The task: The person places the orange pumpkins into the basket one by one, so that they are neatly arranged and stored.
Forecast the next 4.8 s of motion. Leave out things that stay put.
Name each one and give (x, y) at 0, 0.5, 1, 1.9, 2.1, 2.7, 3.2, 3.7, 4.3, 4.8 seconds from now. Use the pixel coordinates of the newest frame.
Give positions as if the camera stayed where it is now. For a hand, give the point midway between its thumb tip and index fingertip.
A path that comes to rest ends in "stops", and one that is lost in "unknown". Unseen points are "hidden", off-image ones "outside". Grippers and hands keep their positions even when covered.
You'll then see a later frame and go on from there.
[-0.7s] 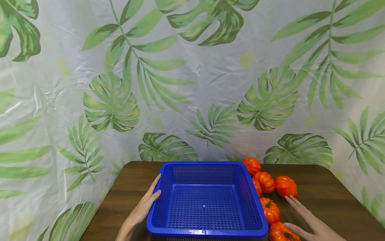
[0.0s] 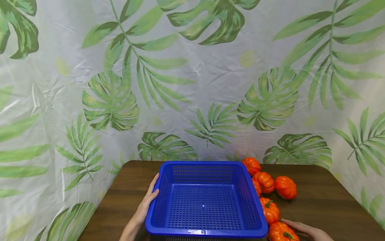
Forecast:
small orange pumpkin: (283, 234) (289, 228) (268, 196) (207, 169) (198, 170) (183, 177) (180, 185) (180, 188) stops
right hand: (289, 229) (295, 222) (276, 191) (212, 165) (202, 165) (187, 172) (185, 180) (184, 183) (184, 183) (189, 171)

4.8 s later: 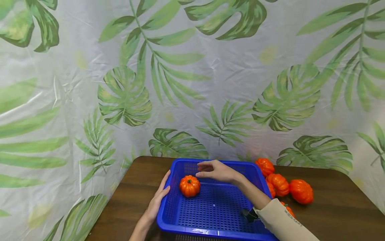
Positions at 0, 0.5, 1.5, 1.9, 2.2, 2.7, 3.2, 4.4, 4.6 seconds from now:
small orange pumpkin: (301, 191) (301, 191) (301, 191) (301, 191) (300, 191) (299, 190) (302, 191) (309, 199) (309, 200)
right hand: (200, 169) (230, 165) (286, 178) (293, 181) (293, 182) (294, 184) (299, 183) (308, 192) (309, 194)

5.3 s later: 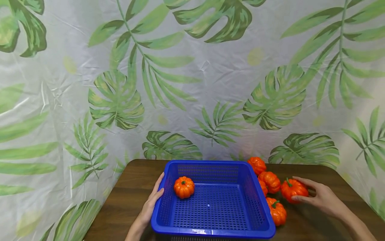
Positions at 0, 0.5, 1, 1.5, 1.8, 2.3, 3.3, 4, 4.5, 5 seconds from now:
small orange pumpkin: (294, 191) (285, 179) (264, 167) (239, 152) (228, 153) (210, 162) (205, 184) (206, 188) (204, 187) (203, 189)
right hand: (293, 186) (285, 174) (265, 161) (242, 148) (231, 148) (213, 158) (207, 178) (209, 183) (208, 183) (209, 177)

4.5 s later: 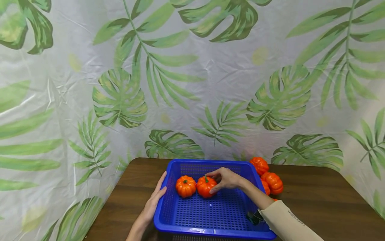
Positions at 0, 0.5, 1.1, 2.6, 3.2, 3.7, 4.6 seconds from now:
small orange pumpkin: (279, 213) (279, 213) (279, 213) (279, 212) (281, 213) (281, 213) (281, 199)
right hand: (210, 182) (211, 176) (234, 156) (280, 204) (282, 205) (285, 205) (285, 192)

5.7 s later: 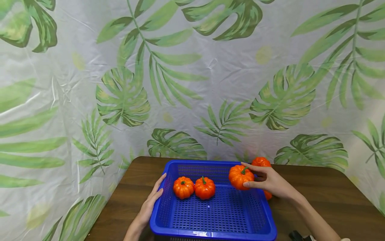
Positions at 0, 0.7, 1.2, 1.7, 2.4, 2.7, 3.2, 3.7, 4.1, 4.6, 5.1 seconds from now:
small orange pumpkin: (241, 177) (228, 181) (226, 187) (226, 188) stops
right hand: (245, 172) (229, 175) (226, 182) (226, 184) (225, 182) (226, 182) (225, 181) (226, 177) (228, 174) (254, 167) (277, 173)

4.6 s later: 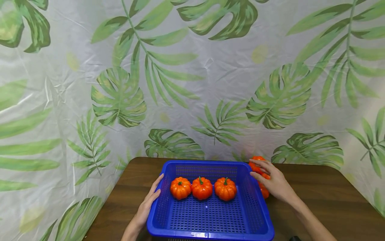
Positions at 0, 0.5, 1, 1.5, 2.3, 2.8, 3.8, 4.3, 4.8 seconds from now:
right hand: (251, 166) (274, 172) (276, 175) (275, 176) (279, 179) (276, 176) (277, 181) stops

